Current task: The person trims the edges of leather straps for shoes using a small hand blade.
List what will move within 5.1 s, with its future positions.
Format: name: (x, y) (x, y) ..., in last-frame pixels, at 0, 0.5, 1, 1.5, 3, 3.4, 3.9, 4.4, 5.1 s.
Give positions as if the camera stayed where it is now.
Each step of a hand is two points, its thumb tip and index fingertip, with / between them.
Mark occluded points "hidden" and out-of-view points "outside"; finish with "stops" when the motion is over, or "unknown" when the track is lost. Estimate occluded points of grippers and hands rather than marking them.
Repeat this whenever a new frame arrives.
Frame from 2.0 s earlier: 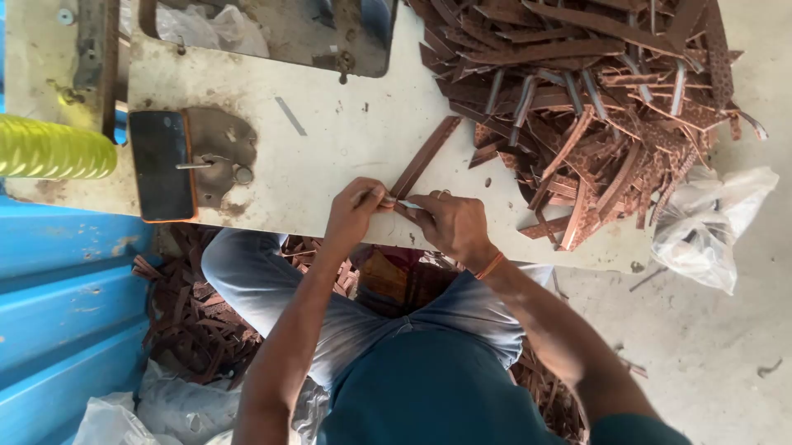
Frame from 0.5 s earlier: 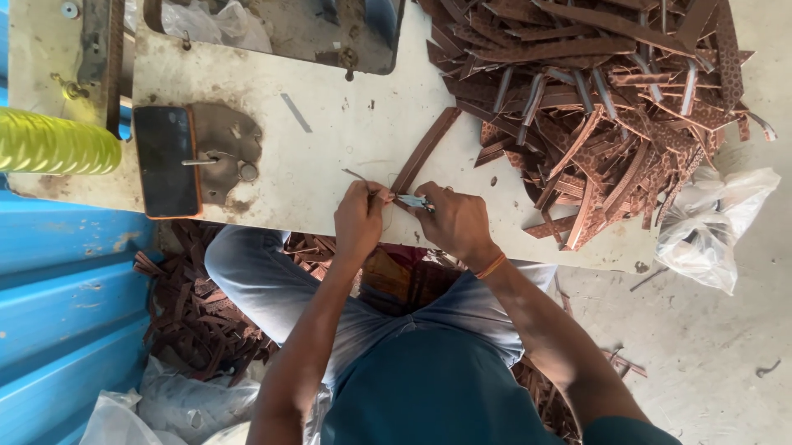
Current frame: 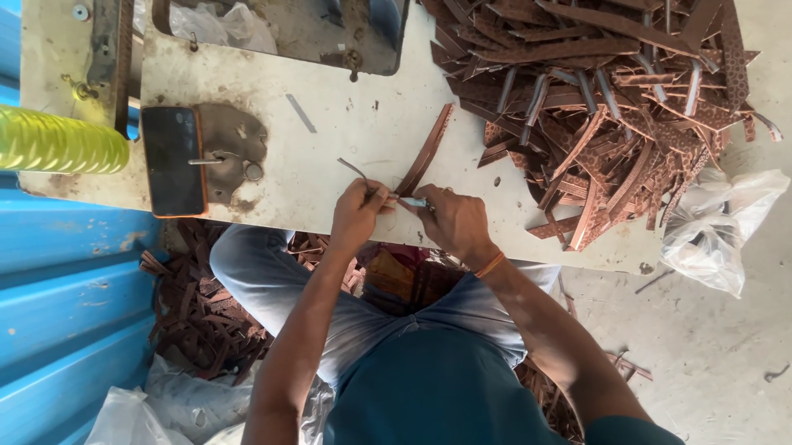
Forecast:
small metal thread snips: (417, 203) (414, 200) (412, 200) (420, 201) hidden (458, 180) (455, 205) (466, 225) (433, 214)
brown V-shaped leather strap: hidden hidden hidden hidden (510, 160) (416, 187) (406, 192) (386, 190) (410, 199)
left hand: (383, 188)/(386, 192) (384, 188)/(387, 192) (384, 191)/(387, 194) (356, 198)/(363, 199) (420, 264)/(418, 261) (424, 275)/(421, 273) (400, 230)/(395, 208) (372, 205)/(385, 185) (388, 221)/(392, 200)
right hand: (417, 208)/(421, 197) (415, 206)/(419, 195) (414, 207)/(415, 192) (410, 208)/(420, 186) (634, 185)/(635, 183) (443, 184)/(454, 165) (436, 210)/(437, 196) (447, 222)/(445, 207) (423, 222)/(433, 207)

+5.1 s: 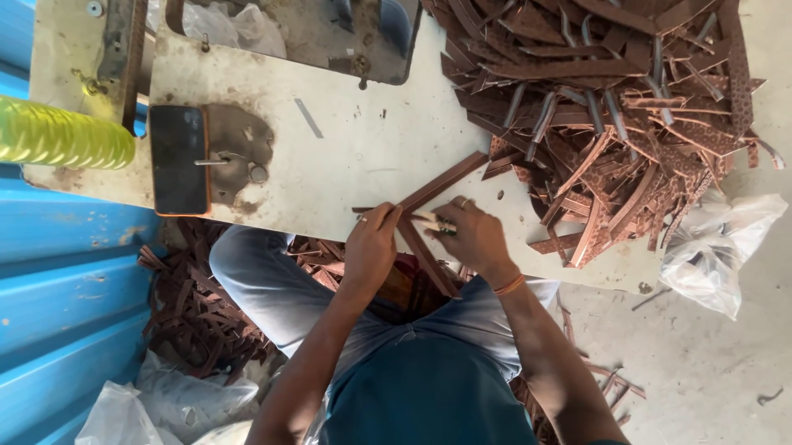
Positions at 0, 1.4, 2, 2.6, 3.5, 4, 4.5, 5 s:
small metal thread snips: (437, 224) hidden (649, 89) (596, 248) (479, 276) (344, 342) (437, 309) (612, 149)
brown V-shaped leather strap: (415, 208) (352, 209) hidden hidden hidden hidden hidden hidden
brown V-shaped leather strap: hidden hidden hidden (576, 185) (418, 225) (422, 293) (213, 314) hidden
left hand: (391, 229)/(396, 207) (393, 271)/(395, 264) (407, 267)/(409, 264) (468, 259)/(472, 252) (391, 228)/(399, 234) (341, 314)/(367, 288) (186, 335)/(186, 332) (268, 303)/(270, 298)
right hand: (426, 231)/(437, 216) (358, 295)/(357, 257) (658, 105)/(653, 81) (568, 227)/(565, 225) (449, 279)/(447, 276) (318, 358)/(312, 351) (429, 316)/(413, 309) (604, 129)/(616, 127)

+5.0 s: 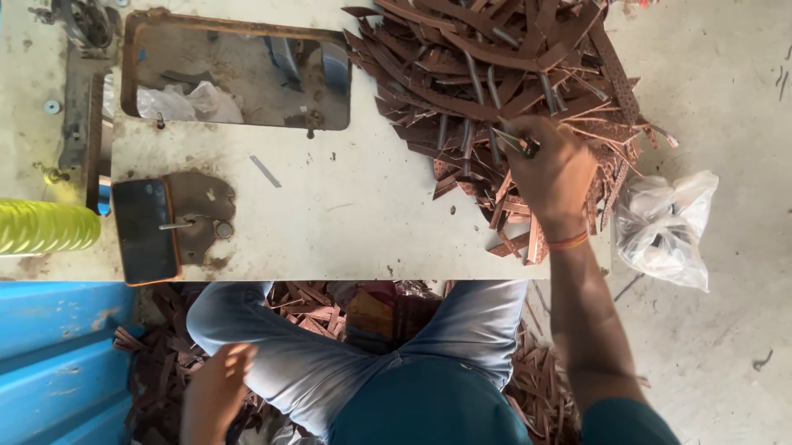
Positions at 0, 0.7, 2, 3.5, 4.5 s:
small metal thread snips: (520, 143) (477, 261) (410, 239) (403, 242) (370, 241)
brown V-shaped leather strap: hidden (458, 247) (376, 237) (387, 211) (357, 201)
left hand: (248, 353)/(250, 348) (435, 267)/(443, 244) (365, 218)/(365, 224) (370, 222)/(365, 228) (349, 226)/(347, 229)
right hand: (509, 128)/(517, 125) (450, 264)/(441, 262) (390, 248)/(386, 249) (391, 238)/(395, 226) (375, 243)/(371, 229)

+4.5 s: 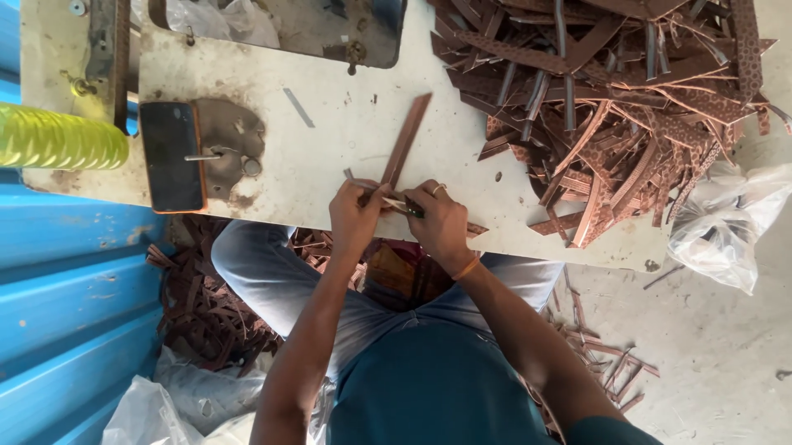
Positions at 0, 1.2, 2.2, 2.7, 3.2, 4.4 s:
left hand: (385, 187)/(382, 191) (386, 193)/(381, 198) (376, 194)/(375, 196) (370, 192)/(373, 197) (367, 193)/(371, 197) (361, 198)/(365, 198)

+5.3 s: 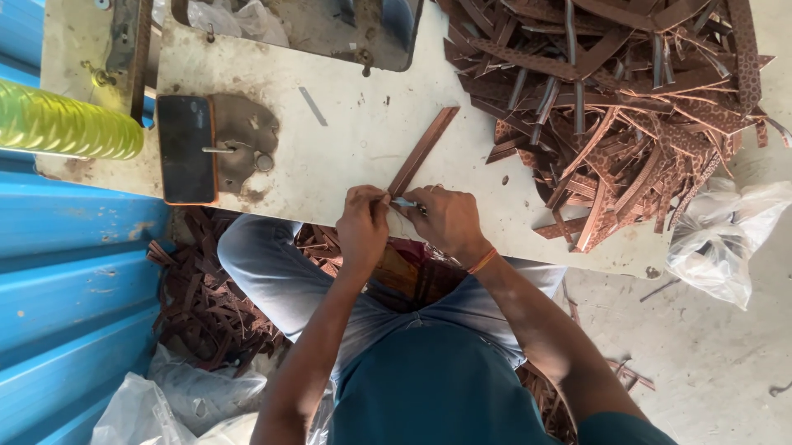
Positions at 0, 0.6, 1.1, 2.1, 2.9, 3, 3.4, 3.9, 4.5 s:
small metal thread snips: (408, 204) (405, 201) (423, 203) (401, 205) (410, 200) (409, 213) (433, 221) (560, 96) (553, 230)
brown V-shaped leather strap: (413, 163) (411, 164) (404, 176) (411, 170) (411, 171) (412, 171) (438, 171) (233, 340) (233, 340)
left hand: (386, 197)/(382, 198) (375, 192)/(375, 193) (367, 191)/(368, 189) (373, 191)/(370, 194) (370, 192)/(370, 194) (368, 191)/(369, 192) (352, 267)/(358, 266) (387, 250)/(388, 245) (418, 262)/(416, 254)
right hand: (403, 209)/(407, 200) (403, 207)/(407, 198) (406, 205)/(414, 193) (397, 211)/(407, 201) (404, 205)/(415, 198) (396, 218)/(416, 198) (414, 225)/(424, 206) (585, 86)/(576, 71) (527, 202)/(521, 197)

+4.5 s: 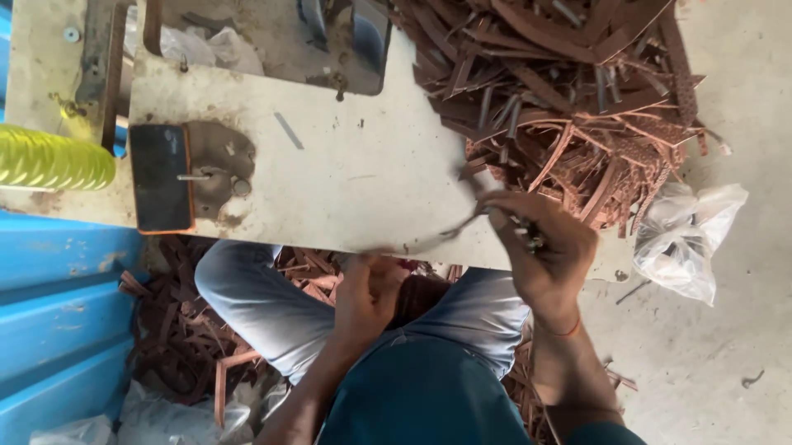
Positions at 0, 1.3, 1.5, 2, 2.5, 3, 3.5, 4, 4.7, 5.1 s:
small metal thread snips: (526, 231) (423, 195) (424, 207) (419, 220) (410, 212) (405, 211) (406, 210) (408, 207) (409, 207) (402, 206)
brown V-shaped leather strap: (468, 216) (390, 193) (399, 191) (411, 176) (412, 177) (412, 177) (409, 177) stops
left hand: (402, 273)/(400, 265) (371, 224)/(370, 208) (393, 215)/(387, 195) (390, 202)/(387, 201) (388, 202)/(387, 202) (384, 199)/(385, 202) (390, 202)/(388, 205) (383, 201)/(381, 204) stops
right hand: (500, 206)/(495, 202) (407, 195)/(414, 184) (411, 212)/(423, 201) (405, 219)/(412, 198) (407, 216)/(410, 206) (404, 213)/(407, 208) (403, 212)/(407, 204) (411, 213)/(409, 201) (405, 212)/(408, 203) (402, 210)/(406, 202)

